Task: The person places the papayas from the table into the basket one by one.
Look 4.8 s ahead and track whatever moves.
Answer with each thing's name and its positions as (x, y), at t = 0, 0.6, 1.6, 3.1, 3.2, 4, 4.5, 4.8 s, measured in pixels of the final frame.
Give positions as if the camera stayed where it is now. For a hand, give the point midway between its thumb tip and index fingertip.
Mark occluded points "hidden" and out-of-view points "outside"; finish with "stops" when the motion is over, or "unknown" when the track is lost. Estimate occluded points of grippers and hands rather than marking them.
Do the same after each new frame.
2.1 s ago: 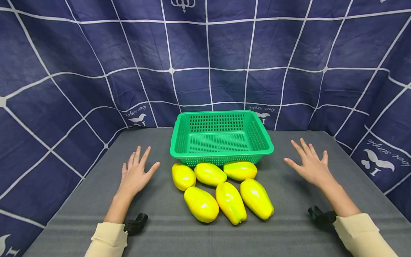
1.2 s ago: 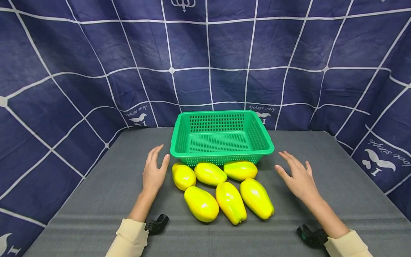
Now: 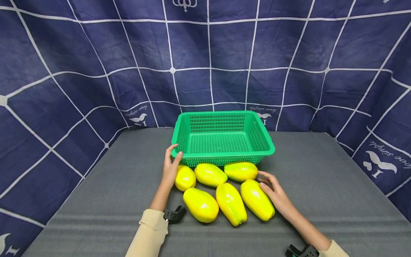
yellow papaya: (258, 200) (258, 200) (257, 200) (257, 186) (256, 185) (260, 149) (252, 140) (248, 145)
left hand: (175, 149) (187, 154) stops
right hand: (259, 179) (259, 180) (254, 187) (254, 187) (253, 185) (262, 150) (252, 141) (246, 142)

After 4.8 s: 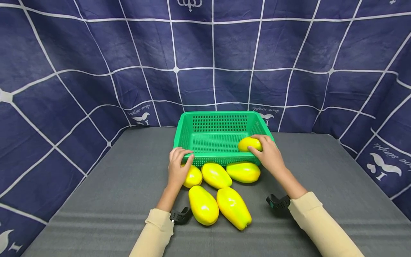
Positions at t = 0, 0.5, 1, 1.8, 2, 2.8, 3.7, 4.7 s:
right hand: (249, 142) (250, 148) (252, 158) (241, 181) (243, 180) (251, 174) (256, 173) (259, 172)

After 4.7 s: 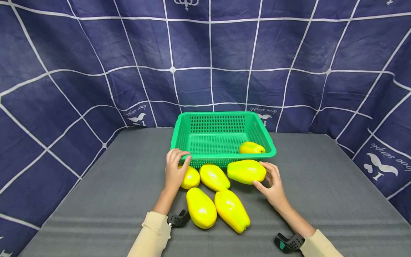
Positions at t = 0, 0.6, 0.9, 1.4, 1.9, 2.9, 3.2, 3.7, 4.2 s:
yellow papaya: (247, 171) (250, 167) (250, 165) (260, 159) (256, 143) (202, 141) stops
right hand: (257, 174) (260, 169) (262, 168) (271, 162) (264, 143) (252, 152) (252, 157) (242, 172) (229, 185)

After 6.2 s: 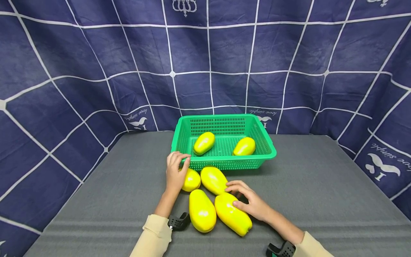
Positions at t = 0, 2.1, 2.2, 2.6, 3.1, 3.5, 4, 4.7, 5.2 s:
yellow papaya: (233, 214) (238, 194) (239, 194) (243, 189) (270, 163) (259, 137) (227, 152) stops
right hand: (228, 199) (239, 182) (240, 182) (242, 176) (272, 148) (258, 134) (250, 143) (221, 173) (214, 182)

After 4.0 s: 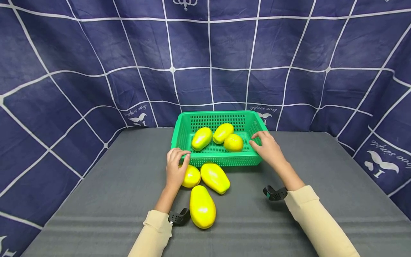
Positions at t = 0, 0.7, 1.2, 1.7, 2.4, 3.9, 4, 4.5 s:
yellow papaya: (215, 178) (215, 178) (216, 179) (216, 178) (217, 175) (237, 157) (242, 152) (261, 139)
right hand: (250, 140) (221, 170) (214, 179) (214, 179) (217, 175) (244, 157) (248, 154) (267, 139)

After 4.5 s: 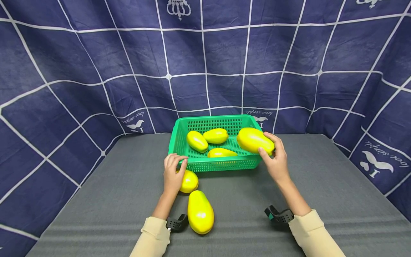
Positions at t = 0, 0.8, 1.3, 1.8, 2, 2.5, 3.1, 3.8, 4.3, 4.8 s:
yellow papaya: (256, 141) (258, 144) (242, 149) stops
yellow papaya: (200, 212) (200, 212) (200, 212) (200, 212) (200, 212) (200, 212) (198, 210) (199, 211) (204, 201) (215, 180)
right hand: (262, 142) (260, 143) (255, 150) (244, 155) (235, 160) (202, 201) (190, 219) (191, 219) (197, 206) (209, 183)

